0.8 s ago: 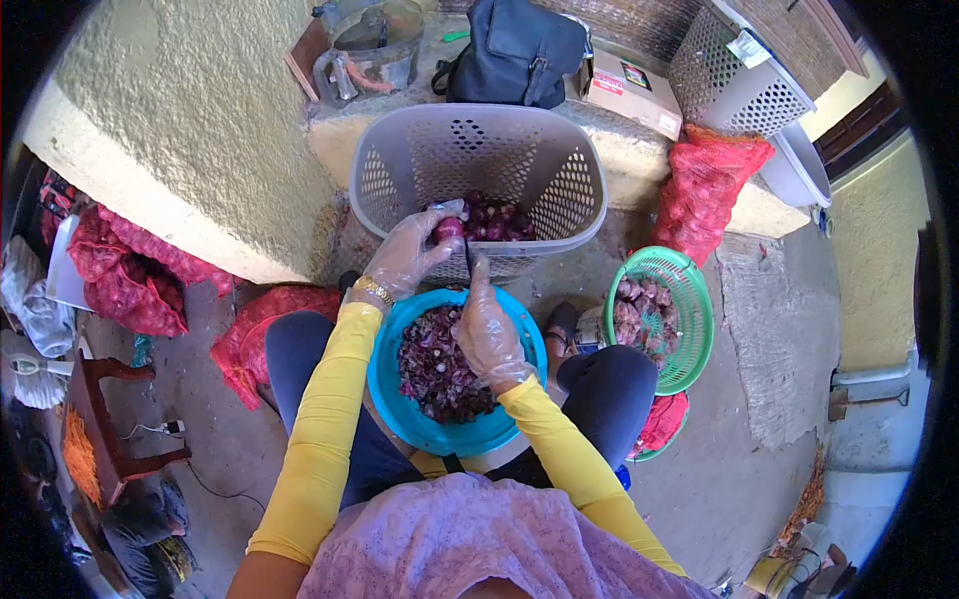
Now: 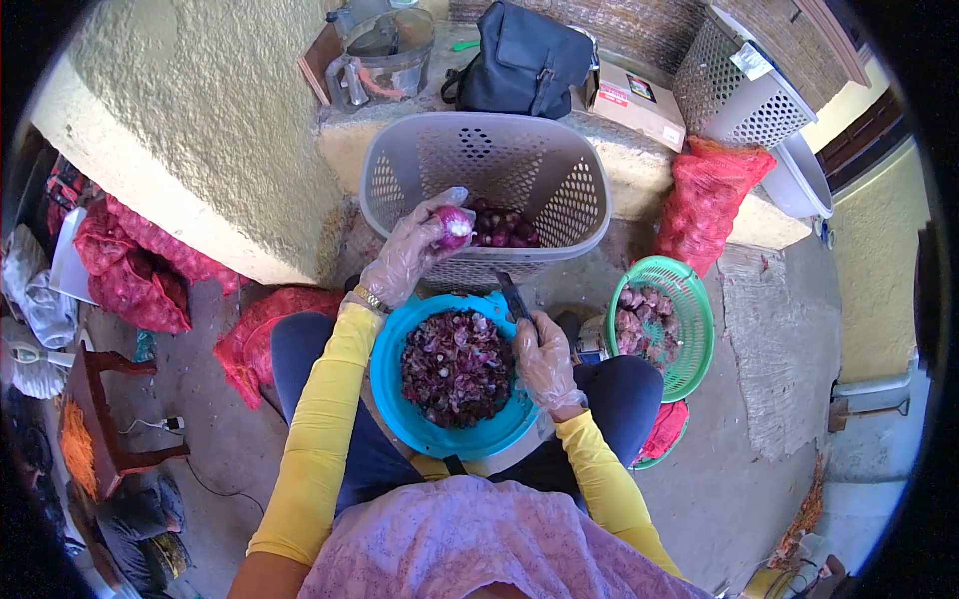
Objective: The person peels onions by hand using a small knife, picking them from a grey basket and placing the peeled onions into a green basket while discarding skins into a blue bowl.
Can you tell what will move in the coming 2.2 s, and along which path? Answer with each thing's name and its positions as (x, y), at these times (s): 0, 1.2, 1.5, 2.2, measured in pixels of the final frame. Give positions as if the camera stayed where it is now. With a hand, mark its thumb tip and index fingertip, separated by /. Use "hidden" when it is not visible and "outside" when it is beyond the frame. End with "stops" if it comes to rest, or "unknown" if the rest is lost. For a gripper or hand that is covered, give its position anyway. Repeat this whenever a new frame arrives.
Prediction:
small dark knife: (515, 304) (521, 321) (551, 274) (527, 288)
left hand: (441, 218)/(456, 195) (440, 210)/(458, 210) (452, 208)/(476, 211) (448, 203)/(468, 204)
right hand: (518, 319)/(511, 320) (498, 339)/(505, 317) (523, 286)/(530, 268) (500, 314)/(512, 297)

